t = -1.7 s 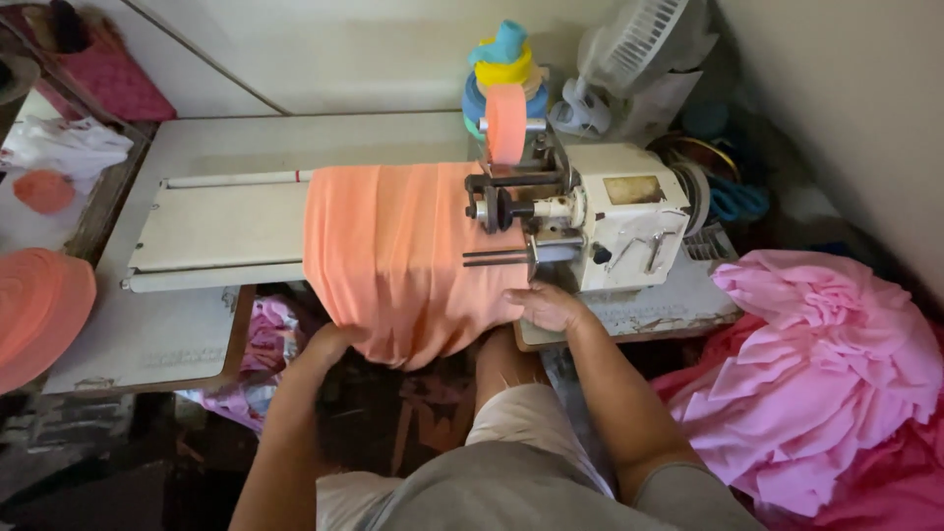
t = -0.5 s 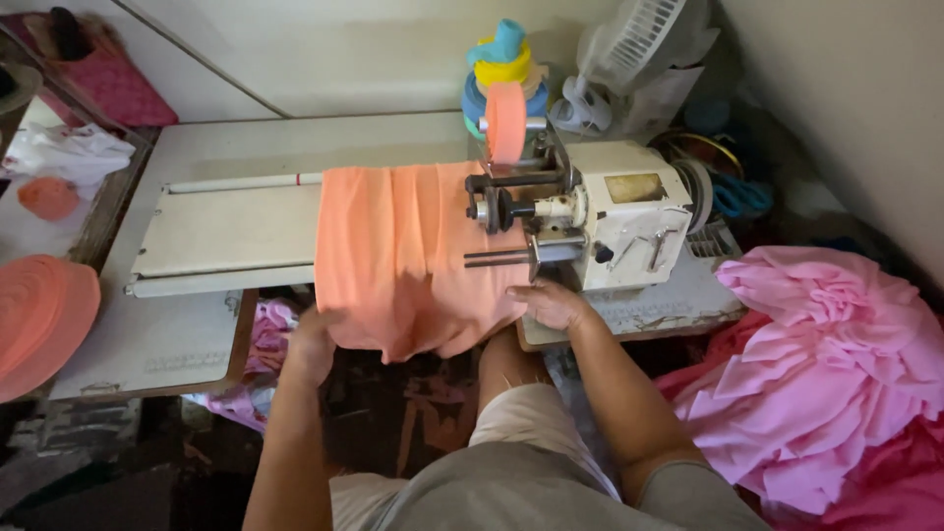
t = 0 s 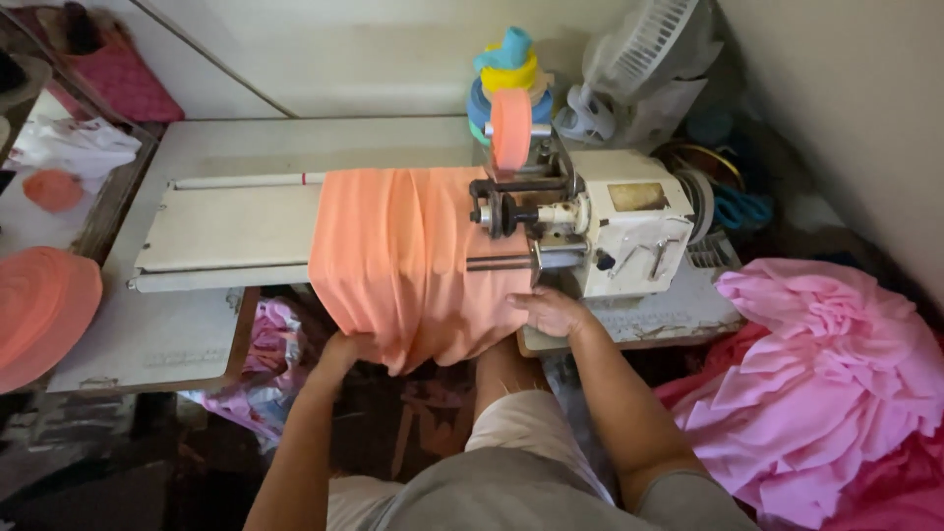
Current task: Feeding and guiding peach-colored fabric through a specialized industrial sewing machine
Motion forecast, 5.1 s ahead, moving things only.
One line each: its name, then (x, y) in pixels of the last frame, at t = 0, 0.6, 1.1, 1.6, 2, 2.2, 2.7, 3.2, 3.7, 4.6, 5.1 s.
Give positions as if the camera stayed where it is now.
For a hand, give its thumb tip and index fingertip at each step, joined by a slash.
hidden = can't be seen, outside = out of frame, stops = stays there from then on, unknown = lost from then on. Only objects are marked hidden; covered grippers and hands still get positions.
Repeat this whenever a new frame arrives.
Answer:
left hand: (364, 324)/(361, 321) (349, 311)/(348, 299) (368, 327)/(362, 326) (358, 311)/(353, 304) (361, 328)/(360, 319) (357, 327)/(354, 323) (349, 306)/(349, 299) (356, 324)/(349, 318) (347, 311)/(345, 301) (359, 312)/(349, 310) (350, 311)/(348, 298)

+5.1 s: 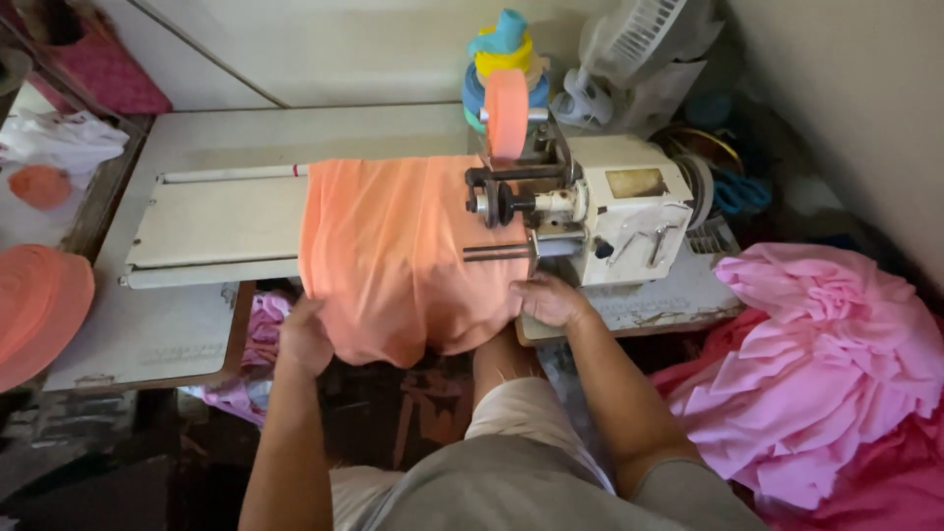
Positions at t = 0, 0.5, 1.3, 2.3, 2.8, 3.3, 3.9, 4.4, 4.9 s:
left hand: (345, 302)/(342, 289) (357, 328)/(353, 328) (342, 331)/(343, 315) (347, 324)/(347, 315) (358, 317)/(355, 311) (365, 320)/(361, 305) (355, 306)/(352, 296) (362, 314)/(357, 308) (361, 314)/(354, 309)

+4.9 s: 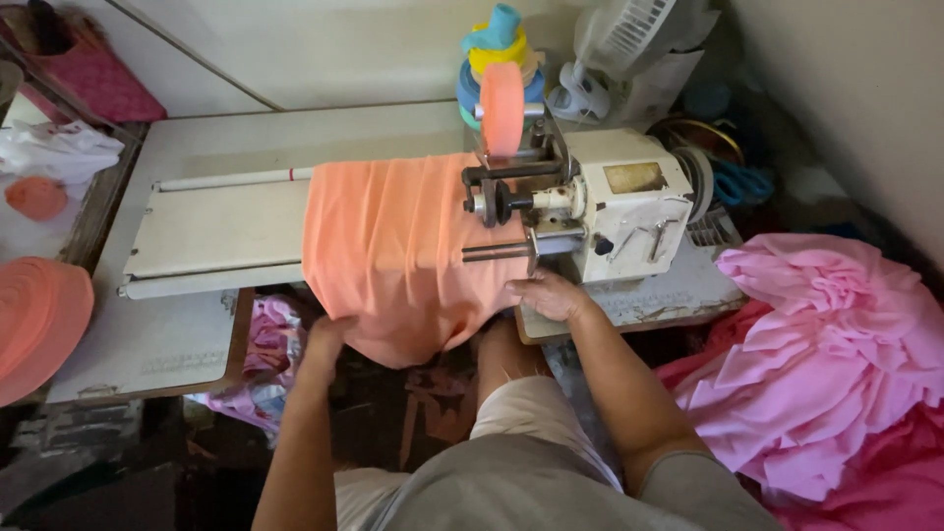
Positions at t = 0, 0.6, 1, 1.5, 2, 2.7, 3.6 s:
left hand: (360, 317)/(353, 312) (353, 299)/(331, 300) (356, 308)/(346, 294) (350, 315)/(346, 311) (338, 298)/(335, 295) (366, 304)/(359, 296) (348, 301)/(353, 286)

